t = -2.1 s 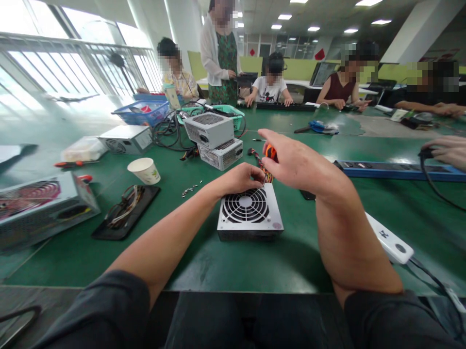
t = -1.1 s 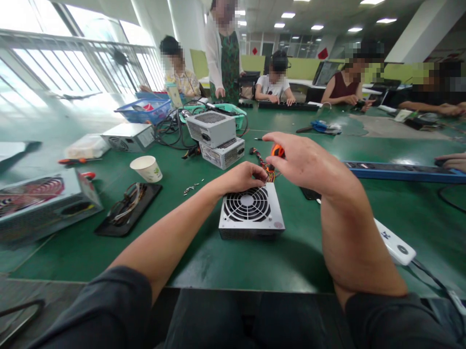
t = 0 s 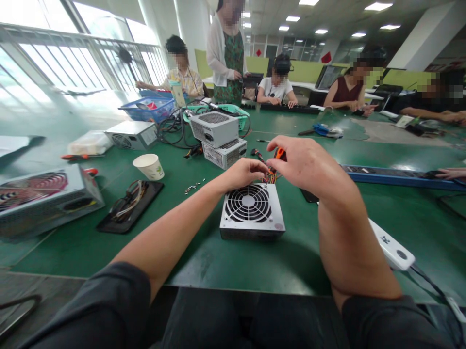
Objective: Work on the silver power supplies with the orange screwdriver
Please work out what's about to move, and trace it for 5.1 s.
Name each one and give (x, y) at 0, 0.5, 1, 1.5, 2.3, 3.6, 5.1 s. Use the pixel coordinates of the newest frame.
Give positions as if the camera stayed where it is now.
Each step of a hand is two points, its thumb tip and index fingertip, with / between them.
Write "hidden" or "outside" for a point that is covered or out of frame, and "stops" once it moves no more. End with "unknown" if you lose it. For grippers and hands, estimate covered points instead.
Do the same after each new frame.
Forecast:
orange screwdriver: (279, 157) (277, 157) (282, 158) (264, 169) (225, 195) (244, 151) (231, 158)
left hand: (265, 177)/(271, 175) (245, 141)/(244, 136) (208, 166)/(209, 164) (204, 177)/(204, 174) (203, 179)/(205, 178) (214, 176)/(218, 174) (227, 178)/(230, 177)

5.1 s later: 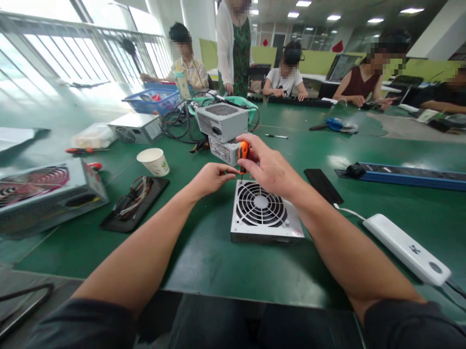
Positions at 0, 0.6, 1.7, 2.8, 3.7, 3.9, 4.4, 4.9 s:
orange screwdriver: (243, 154) (262, 136) (248, 140) (243, 141) (245, 144) stops
left hand: (236, 176)/(239, 175) (241, 178)/(243, 173) (243, 184)/(242, 184) stops
right hand: (242, 163)/(235, 142) (255, 148)/(257, 116) (247, 151)/(236, 121) (241, 147)/(228, 126) (240, 148)/(229, 126) (243, 149)/(226, 124) (237, 151)/(229, 135) (237, 148)/(235, 137)

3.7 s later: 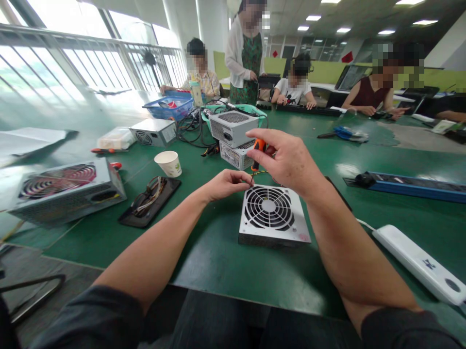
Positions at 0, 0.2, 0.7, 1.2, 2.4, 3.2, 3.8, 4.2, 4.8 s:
orange screwdriver: (258, 150) (256, 150) (256, 151) (259, 150) (262, 151) (257, 153) (260, 150) (269, 145) (281, 142)
left hand: (254, 188)/(253, 189) (254, 188)/(253, 189) (254, 188)/(254, 189) (252, 187)/(254, 188) (252, 188)/(254, 187) (252, 189)/(255, 187) (219, 172)/(222, 172) (215, 183)/(217, 182) (220, 181)/(223, 181)
right hand: (253, 154)/(244, 134) (255, 154)/(241, 131) (251, 156)/(244, 142) (250, 154)/(249, 143) (256, 153)/(249, 139) (256, 159)/(246, 142) (253, 157)/(252, 146) (259, 153)/(260, 140) (269, 148)/(271, 136)

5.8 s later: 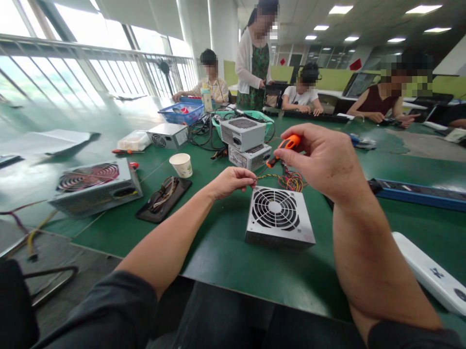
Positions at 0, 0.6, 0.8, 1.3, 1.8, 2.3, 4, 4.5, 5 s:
orange screwdriver: (288, 145) (284, 153) (285, 149) (275, 169) (262, 180) (256, 185) (264, 183) (266, 197) (263, 200)
left hand: (257, 183)/(257, 181) (257, 184)/(257, 182) (258, 188)/(258, 187) (254, 224)/(257, 222) unknown
right hand: (278, 153)/(279, 141) (283, 161)/(269, 143) (278, 158)/(274, 137) (268, 178)/(262, 161) (262, 186)/(243, 171) (256, 192)/(242, 179) (256, 184)/(240, 170) (272, 202)/(248, 199) (260, 207)/(241, 204)

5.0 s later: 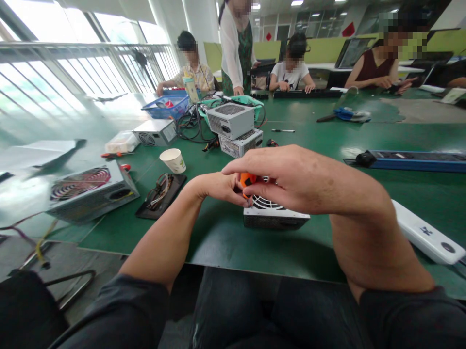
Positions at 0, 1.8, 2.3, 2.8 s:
right hand: (245, 188)/(227, 187) (245, 183)/(245, 184) (243, 182)/(242, 181) (245, 187)/(241, 184)

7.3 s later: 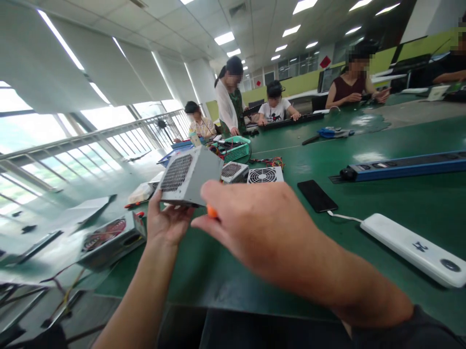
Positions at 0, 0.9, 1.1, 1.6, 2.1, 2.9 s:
orange screwdriver: (212, 211) (299, 143) (301, 142) (273, 153) (246, 173) (270, 200)
silver power supply with honeycomb grille: (189, 176) (244, 249) (246, 247) (252, 249) (255, 251) (255, 244)
left hand: (164, 196)/(178, 196) (221, 257)/(224, 249) (225, 253)/(228, 248) (238, 258)/(237, 254) (243, 276)/(235, 269) (249, 270)/(228, 233)
right hand: (209, 212)/(213, 206) (266, 152)/(279, 143) (268, 152)/(281, 142) (253, 163)/(263, 156) (231, 182)/(241, 179) (259, 202)/(263, 195)

